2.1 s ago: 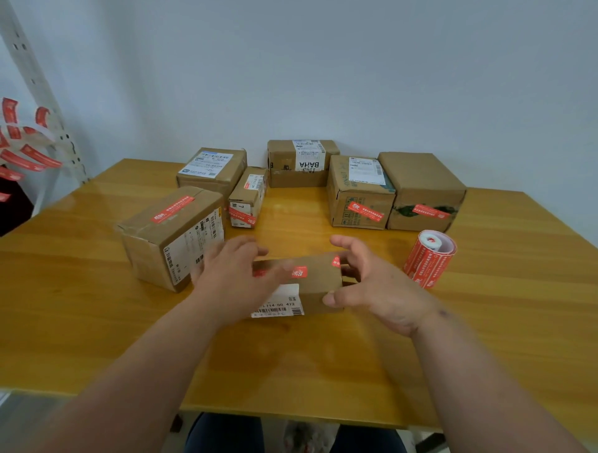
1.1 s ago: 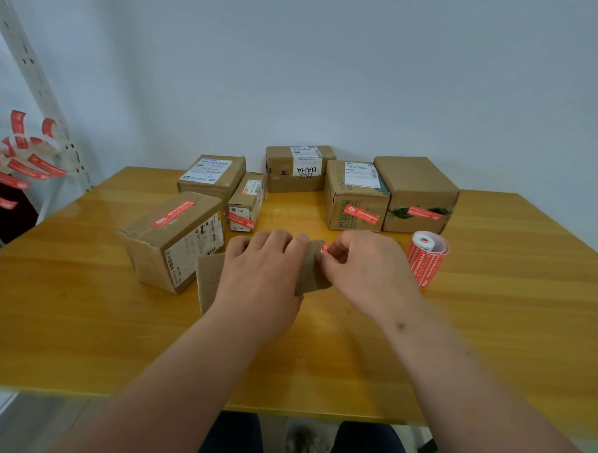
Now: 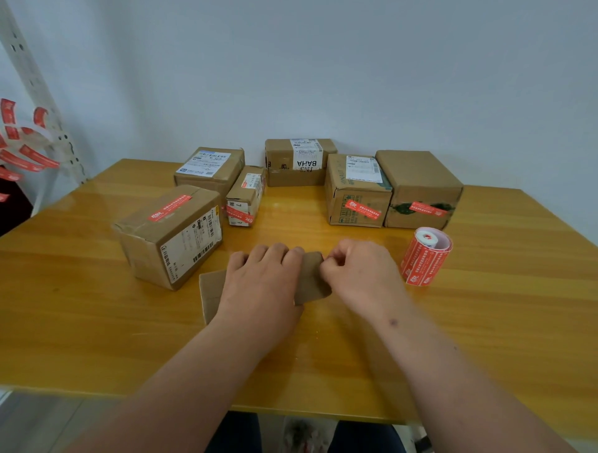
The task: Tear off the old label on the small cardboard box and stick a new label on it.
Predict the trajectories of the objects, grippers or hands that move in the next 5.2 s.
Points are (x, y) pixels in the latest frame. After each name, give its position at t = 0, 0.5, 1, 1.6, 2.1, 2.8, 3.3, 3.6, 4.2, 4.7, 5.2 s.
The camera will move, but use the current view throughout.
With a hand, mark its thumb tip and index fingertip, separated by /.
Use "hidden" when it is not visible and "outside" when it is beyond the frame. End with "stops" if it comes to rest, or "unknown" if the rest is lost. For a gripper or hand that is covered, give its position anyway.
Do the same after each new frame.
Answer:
small cardboard box: (263, 285) (264, 283) (265, 274) (273, 256) (281, 240) (289, 251) (302, 289) stops
red sticker label: (324, 260) (325, 254) (327, 248) (340, 229) (338, 220) (350, 214) (329, 232) (320, 236) (299, 246) (296, 261) (299, 274)
left hand: (308, 289)/(307, 237) (309, 288)/(303, 231) (308, 286)/(294, 224) (299, 280)/(277, 221) (298, 278)/(267, 223) (285, 270)/(251, 213) (282, 254)/(267, 226) (305, 224)/(308, 239) (289, 253)/(289, 251) (276, 256)/(275, 255) (280, 265)/(275, 244)
right hand: (327, 258)/(327, 269) (320, 247)/(324, 260) (330, 231)/(331, 246) (354, 216)/(345, 223) (358, 210)/(339, 219) (363, 210)/(347, 215) (338, 217)/(332, 232) (302, 224)/(312, 244) (310, 235)/(322, 229) (314, 248)/(308, 253) (316, 256)/(313, 249)

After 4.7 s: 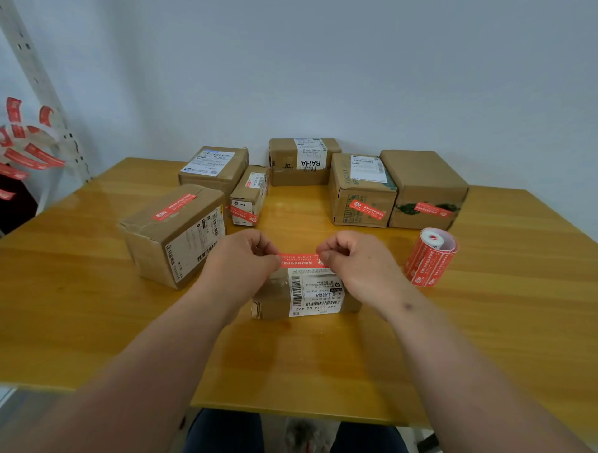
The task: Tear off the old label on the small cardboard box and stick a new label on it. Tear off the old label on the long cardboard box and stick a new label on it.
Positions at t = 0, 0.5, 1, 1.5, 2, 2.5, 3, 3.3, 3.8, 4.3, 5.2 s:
small cardboard box: (306, 290) (306, 290) (306, 286) (305, 288) (305, 287) (304, 289) (257, 254) (227, 244) (204, 228) (204, 227) (205, 246)
long cardboard box: (249, 195) (249, 195) (249, 195) (249, 195) (249, 195) (249, 195) (249, 195) (249, 195) (246, 189) (251, 188) (314, 238)
red sticker label: (301, 261) (303, 273) (306, 274) (306, 274) (306, 275) (305, 276) (255, 238) hidden hidden hidden (208, 232)
red sticker label: (244, 214) (244, 214) (244, 214) (244, 214) (244, 214) (244, 214) (244, 214) (244, 214) (239, 211) (265, 216) (337, 230)
large taped cardboard box: (173, 234) (173, 234) (173, 234) (173, 234) (173, 234) (173, 234) (173, 234) (172, 229) (150, 229) stops
left hand: (281, 256)/(280, 255) (285, 265)/(279, 244) (285, 273)/(275, 243) (298, 269)/(282, 254) (279, 259)/(280, 248) (277, 272)/(281, 249) (275, 244)/(269, 249) (240, 258)/(246, 225) (226, 242)/(233, 220) (236, 240)/(235, 218) (330, 260)/(315, 215)
right hand: (319, 249)/(313, 253) (321, 256)/(318, 249) (329, 267)/(327, 253) (311, 271)/(319, 258) (331, 262)/(318, 262) (321, 303)/(318, 260) (252, 282)/(265, 258) (278, 254)/(266, 237) (249, 207)/(236, 184) (237, 196)/(254, 192) (352, 204)/(329, 245)

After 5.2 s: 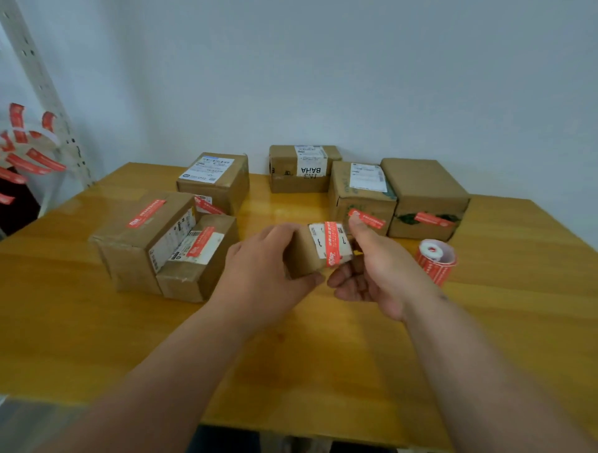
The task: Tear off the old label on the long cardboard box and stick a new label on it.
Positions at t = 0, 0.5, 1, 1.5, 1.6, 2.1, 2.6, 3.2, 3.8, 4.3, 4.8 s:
long cardboard box: (308, 250) (312, 294) (285, 285) (281, 314) (279, 315) (272, 322) (273, 320) (274, 306) (278, 314) (276, 312) (274, 309)
red sticker label: (332, 243) (326, 232) (315, 227) (318, 240) (318, 243) (315, 252) (313, 249) (315, 246) stops
red sticker label: hidden (301, 366) (284, 377) (268, 388) (264, 390) (246, 397) (252, 395) (256, 383) (269, 390) stops
left hand: (324, 273)/(310, 226) (339, 269)/(320, 250) (325, 261)/(287, 259) (323, 266)/(293, 273) (323, 270)/(291, 276) (316, 277)/(291, 280) (316, 275)/(281, 282) (322, 266)/(277, 271) (319, 264)/(283, 275) (320, 267)/(279, 274) (317, 260)/(276, 272)
right hand: (348, 216)/(324, 257) (320, 254)/(334, 227) (327, 240)/(324, 234) (327, 239)/(327, 254) (326, 240)/(327, 258) (316, 249)/(319, 266) (316, 248)/(314, 257) (322, 238)/(319, 248) (322, 242)/(312, 234) (323, 240)/(321, 253) (322, 243)/(318, 252)

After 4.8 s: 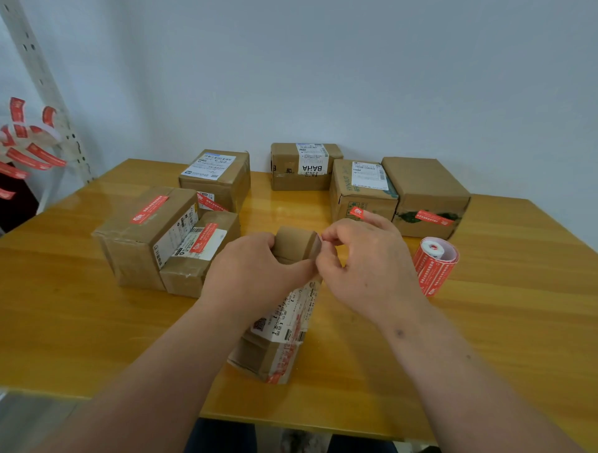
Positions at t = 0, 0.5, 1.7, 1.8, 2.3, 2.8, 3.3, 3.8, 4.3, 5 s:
long cardboard box: (278, 305) (278, 307) (299, 258) (299, 250) (293, 254) (290, 265) (295, 309) stops
red sticker label: (320, 238) (321, 238) (333, 226) (338, 222) (350, 228) (353, 231) (337, 247) (311, 262) (302, 270) (278, 235)
red sticker label: (275, 379) (269, 382) (272, 306) (271, 290) (266, 216) (262, 221) (239, 283) hidden hidden (240, 284)
left hand: (322, 256)/(281, 267) (326, 263)/(283, 272) (312, 276)/(305, 223) (311, 282)/(307, 224) (286, 288)/(301, 233) (285, 305)/(302, 254) (324, 272)/(317, 269) (289, 260)/(287, 256) (283, 259)/(284, 256) (264, 238)/(267, 235)
right hand: (327, 239)/(322, 248) (330, 236)/(328, 252) (342, 214)/(335, 222) (352, 206)/(348, 216) (368, 204)/(363, 214) (374, 210)/(368, 219) (351, 231)/(349, 238) (328, 251)/(327, 250) (321, 256)/(326, 253) (326, 272)/(327, 267)

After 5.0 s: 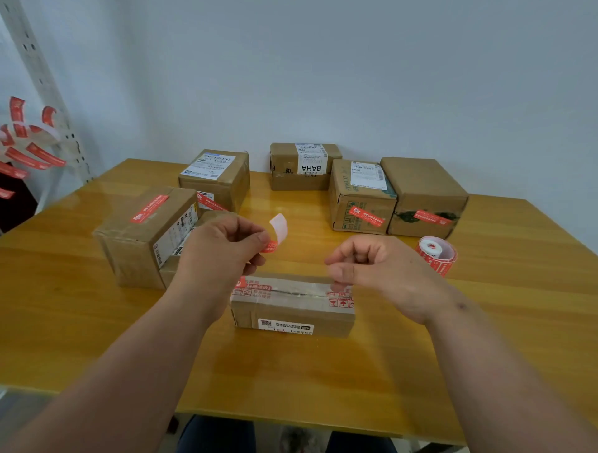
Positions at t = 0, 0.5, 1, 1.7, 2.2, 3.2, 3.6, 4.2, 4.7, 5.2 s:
long cardboard box: (293, 305) (293, 305) (293, 305) (289, 305) (290, 305) (292, 306) (293, 306) (293, 305) (308, 292) (305, 277)
red sticker label: (278, 234) (294, 257) (293, 284) (293, 290) (296, 291) (295, 292) (294, 292) (295, 289) hidden hidden
red sticker label: (240, 282) hidden hidden hidden hidden hidden hidden hidden hidden (261, 246)
left hand: (263, 237)/(266, 233) (279, 235)/(282, 238) (278, 265)/(278, 269) (279, 269)/(278, 271) (275, 272)/(273, 265) (264, 271)/(272, 271) (267, 272)/(273, 272) (263, 272)/(270, 265) (286, 278)/(276, 258) (278, 275)/(260, 232)
right hand: (325, 270)/(326, 265) (302, 260)/(308, 256) (312, 272)/(305, 271) (308, 281)/(306, 278) (308, 277)/(308, 275) (325, 279)/(308, 274) (321, 285)/(306, 273) (306, 327)/(307, 270) (358, 243)/(335, 276) (343, 255)/(337, 273)

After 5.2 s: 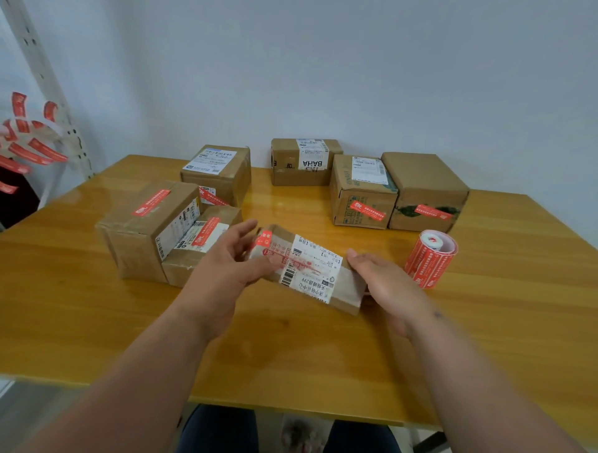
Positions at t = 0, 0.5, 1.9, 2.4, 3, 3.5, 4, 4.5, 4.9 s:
long cardboard box: (307, 269) (291, 280) (283, 317) (295, 273) (307, 252) (309, 247) (322, 283) (321, 298) (321, 298)
red sticker label: (263, 238) (301, 212) (325, 232) (338, 205) (342, 204) (364, 189) (358, 207) (335, 237) hidden
left hand: (281, 267)/(262, 225) (289, 228)/(270, 201) (303, 266)/(295, 226) (299, 268)/(304, 204) (309, 273)/(315, 222) (301, 270)/(299, 225) (271, 273)/(271, 273) (282, 254)/(277, 253) (310, 243)/(320, 252)
right hand: (345, 247)/(339, 266) (320, 236)/(321, 219) (338, 212)/(333, 225) (363, 180)/(353, 196) (371, 178)/(358, 191) (389, 173)/(375, 183) (379, 195)/(365, 204) (351, 219)/(347, 233) (303, 254)/(312, 271)

